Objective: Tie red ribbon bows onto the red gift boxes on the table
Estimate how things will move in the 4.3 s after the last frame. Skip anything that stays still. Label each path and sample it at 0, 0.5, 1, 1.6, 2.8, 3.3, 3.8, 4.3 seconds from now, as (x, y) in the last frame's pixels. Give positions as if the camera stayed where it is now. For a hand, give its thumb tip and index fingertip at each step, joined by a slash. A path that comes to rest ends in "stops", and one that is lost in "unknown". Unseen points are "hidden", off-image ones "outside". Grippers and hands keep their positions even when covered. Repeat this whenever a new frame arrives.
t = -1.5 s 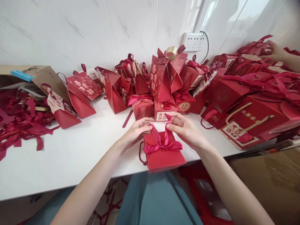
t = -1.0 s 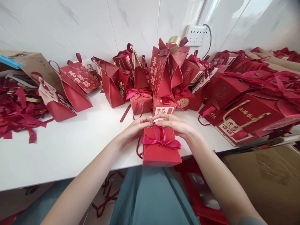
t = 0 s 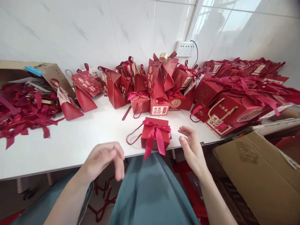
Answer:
red gift box with red cord handle and bow: (155, 134) (155, 135) (155, 137) (155, 137) (168, 142) (170, 145) (170, 144) (179, 143)
left hand: (118, 152)/(122, 163) (145, 117)/(136, 128) (142, 125)/(136, 137) (145, 122)/(137, 132) (175, 163)/(180, 165) (178, 169)/(184, 173) (177, 165)/(183, 170) (149, 131)/(149, 132)
right hand: (180, 136)/(181, 129) (171, 123)/(174, 138) (166, 124)/(171, 134) (167, 139)/(167, 121) (169, 158)/(196, 129) (171, 162)/(198, 132) (171, 162)/(200, 133) (184, 156)/(208, 130)

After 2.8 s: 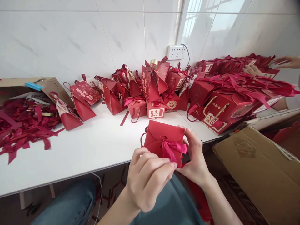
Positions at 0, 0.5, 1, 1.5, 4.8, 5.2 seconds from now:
red gift box with red cord handle and bow: (164, 144) (166, 146) (167, 146) (176, 143) hidden hidden
left hand: (170, 164)/(174, 165) (172, 169)/(177, 172) (171, 165)/(176, 169) (147, 134)/(146, 135) (172, 150)/(182, 137) (138, 125)/(134, 113)
right hand: (167, 159)/(188, 129) (168, 162)/(190, 131) (169, 163)/(192, 132) (182, 156)/(200, 129) unknown

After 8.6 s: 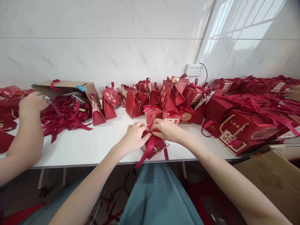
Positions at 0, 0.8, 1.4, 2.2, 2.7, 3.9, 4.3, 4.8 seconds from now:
red satin ribbon: (150, 139) (151, 135) (152, 133) (156, 129) (156, 130) (154, 122) (155, 108) (157, 89)
left hand: (148, 132)/(149, 134) (149, 130)/(149, 132) (148, 126)/(148, 128) (130, 113)/(131, 118) (126, 122)/(126, 120) (140, 104)/(143, 105) (148, 89)/(150, 91) (155, 88)/(155, 98)
right hand: (152, 132)/(151, 133) (155, 131)/(155, 133) (156, 131)/(157, 132) (178, 117)/(179, 119) (187, 119)/(194, 122) (170, 95)/(168, 106) (161, 94)/(159, 103) (164, 93)/(161, 99)

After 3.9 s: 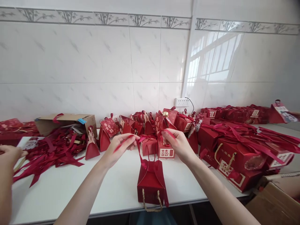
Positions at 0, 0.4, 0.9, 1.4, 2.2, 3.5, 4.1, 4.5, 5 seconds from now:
red satin ribbon: (149, 156) (149, 142) (150, 126) (154, 126) (148, 136) (151, 165) (153, 172) stops
left hand: (136, 139)/(139, 139) (143, 126)/(145, 127) (148, 126)/(149, 134) (154, 132)/(156, 133) (153, 124)/(156, 128) (115, 151)/(117, 154) (123, 165)/(122, 159) (144, 172)/(135, 182) (143, 176)/(135, 187)
right hand: (161, 131)/(161, 140) (154, 130)/(153, 137) (156, 130)/(154, 133) (153, 131)/(157, 138) (151, 151)/(147, 151) (191, 158)/(197, 155) (197, 186)/(199, 180) (159, 178)/(166, 178) (165, 164)/(172, 174)

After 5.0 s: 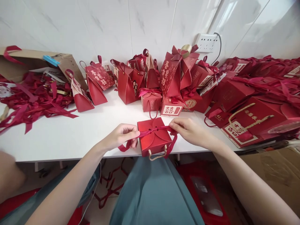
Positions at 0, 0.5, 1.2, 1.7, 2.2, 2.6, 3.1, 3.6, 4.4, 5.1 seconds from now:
red gift box with gold rope handle: (154, 137) (153, 128) (154, 129) (151, 128) (152, 132) (151, 130) (151, 126) (148, 130) (145, 125) (146, 126)
red satin ribbon: (154, 130) (155, 131) (156, 135) (154, 135) (155, 139) (154, 136) (154, 128) (152, 133) (147, 130) (146, 126)
left hand: (142, 134)/(132, 142) (143, 131)/(134, 140) (140, 138)/(132, 142) (140, 129)/(129, 138) (139, 128)/(128, 139) (133, 126)/(125, 137) (141, 128)/(136, 140) (138, 132)/(133, 146) (130, 130)/(135, 131) (140, 123)/(137, 128)
right hand: (170, 122)/(176, 132) (169, 123)/(178, 132) (167, 131)/(172, 136) (169, 129)/(178, 138) (171, 133)/(180, 142) (167, 134)/(170, 142) (163, 123)/(166, 130) (161, 130)/(164, 138) (149, 122)/(147, 126) (148, 124)/(148, 119)

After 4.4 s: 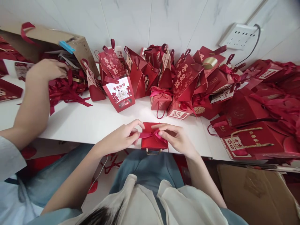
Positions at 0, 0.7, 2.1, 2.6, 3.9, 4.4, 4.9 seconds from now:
left hand: (140, 133)/(143, 134) (149, 130)/(145, 132) (142, 131)/(135, 135) (152, 122)/(152, 128) (155, 133)/(151, 133) stops
right hand: (157, 132)/(155, 134) (156, 130)/(156, 125) (156, 129)/(157, 128) (155, 131)/(155, 126) (158, 130)/(161, 129) stops

